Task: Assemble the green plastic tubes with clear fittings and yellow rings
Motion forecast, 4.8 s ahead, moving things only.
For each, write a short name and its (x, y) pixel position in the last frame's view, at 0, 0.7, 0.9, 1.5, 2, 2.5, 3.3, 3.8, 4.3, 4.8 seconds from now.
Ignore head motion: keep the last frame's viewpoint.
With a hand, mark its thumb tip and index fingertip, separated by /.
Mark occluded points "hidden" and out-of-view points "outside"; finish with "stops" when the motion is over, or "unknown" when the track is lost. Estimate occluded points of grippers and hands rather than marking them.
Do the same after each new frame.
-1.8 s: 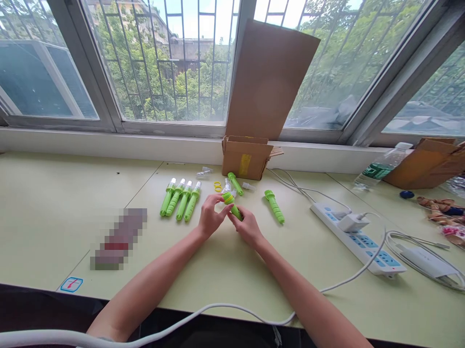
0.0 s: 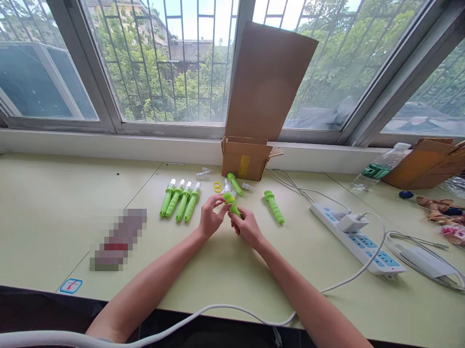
left hand: (230, 206)/(227, 203) (232, 209)/(228, 204) (230, 206)/(226, 203) (232, 209)/(228, 204) (230, 207)/(227, 203) (234, 210)/(230, 205) (231, 207)/(226, 203) (233, 209)/(228, 203) (231, 209)/(228, 210) (222, 200)/(224, 204)

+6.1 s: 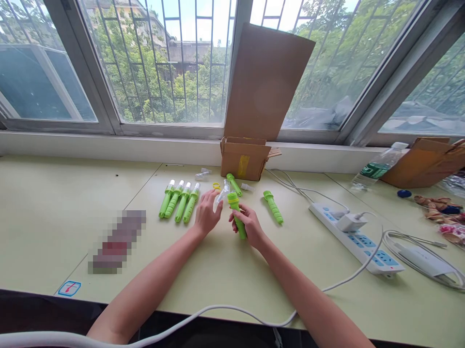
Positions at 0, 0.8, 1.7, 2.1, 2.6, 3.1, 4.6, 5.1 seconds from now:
green ribbed plastic tube: (238, 215) (243, 205) (237, 197) (236, 195) (229, 199) (243, 196) (231, 205) (230, 207)
yellow ring: (233, 201) (241, 195) (234, 191) (233, 190) (226, 196) (243, 191) (226, 201) (224, 203)
clear plastic fitting: (219, 198) (219, 195) (216, 195) (216, 195) (216, 195) (216, 195) (207, 196) (210, 197)
left hand: (222, 203)/(221, 194) (225, 213)/(221, 200) (225, 214)/(221, 200) (225, 214)/(221, 200) (224, 214)/(221, 200) (235, 225)/(235, 206) (216, 197)/(205, 185) (215, 196)/(213, 191)
right hand: (234, 211)/(232, 210) (236, 207)/(237, 208) (233, 201)/(233, 203) (234, 201)/(232, 196) (229, 203)/(227, 200) (243, 199)/(237, 201) (232, 212)/(229, 205) (231, 216)/(230, 206)

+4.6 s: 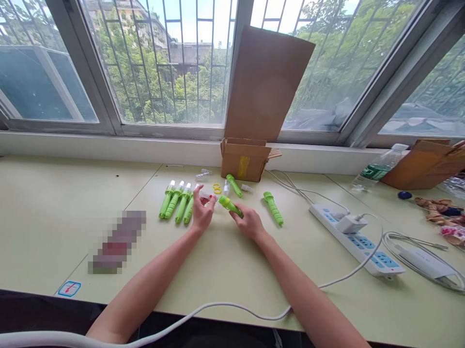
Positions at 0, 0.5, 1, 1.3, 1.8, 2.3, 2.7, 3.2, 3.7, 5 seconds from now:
left hand: (216, 197)/(205, 186) (215, 196)/(213, 192) (218, 196)/(214, 194) (223, 198)/(219, 194) (217, 200)/(216, 191) (220, 209)/(217, 196) (212, 195)/(210, 192) (198, 189)/(198, 191) (207, 192)/(205, 195) (206, 192)/(204, 194)

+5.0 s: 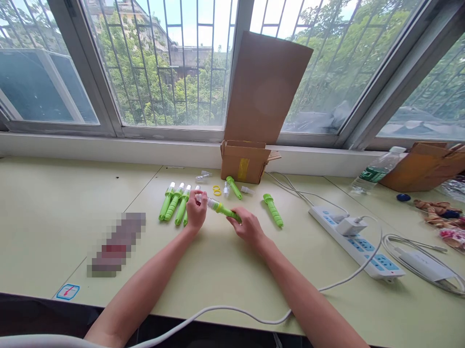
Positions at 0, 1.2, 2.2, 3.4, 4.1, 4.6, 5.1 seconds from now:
left hand: (206, 194)/(204, 196) (209, 196)/(208, 197) (211, 196)/(209, 194) (214, 196)/(213, 194) (214, 196)/(215, 198) stops
right hand: (230, 219)/(229, 216) (228, 221)/(229, 216) (230, 217)/(230, 212) (227, 217)/(229, 226) (232, 213)/(231, 206) (228, 217)/(226, 216) (226, 214)/(228, 224)

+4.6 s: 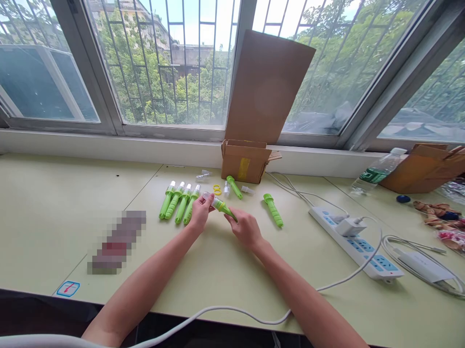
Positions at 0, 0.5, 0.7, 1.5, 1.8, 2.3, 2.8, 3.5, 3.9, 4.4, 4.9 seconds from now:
green ribbed plastic tube: (228, 212) (228, 214) (233, 220) (229, 208) (228, 211) (227, 213) (231, 219) (228, 210) (227, 212) (233, 220) (230, 210)
right hand: (228, 216)/(226, 215) (226, 213)/(227, 223) (230, 213)/(226, 222) (231, 214)/(231, 205) (228, 215)/(227, 210) (226, 213)/(222, 217) (228, 211)/(227, 221) (228, 215)/(227, 207) (225, 213)/(221, 217) (228, 213)/(228, 221) (230, 215)/(230, 204)

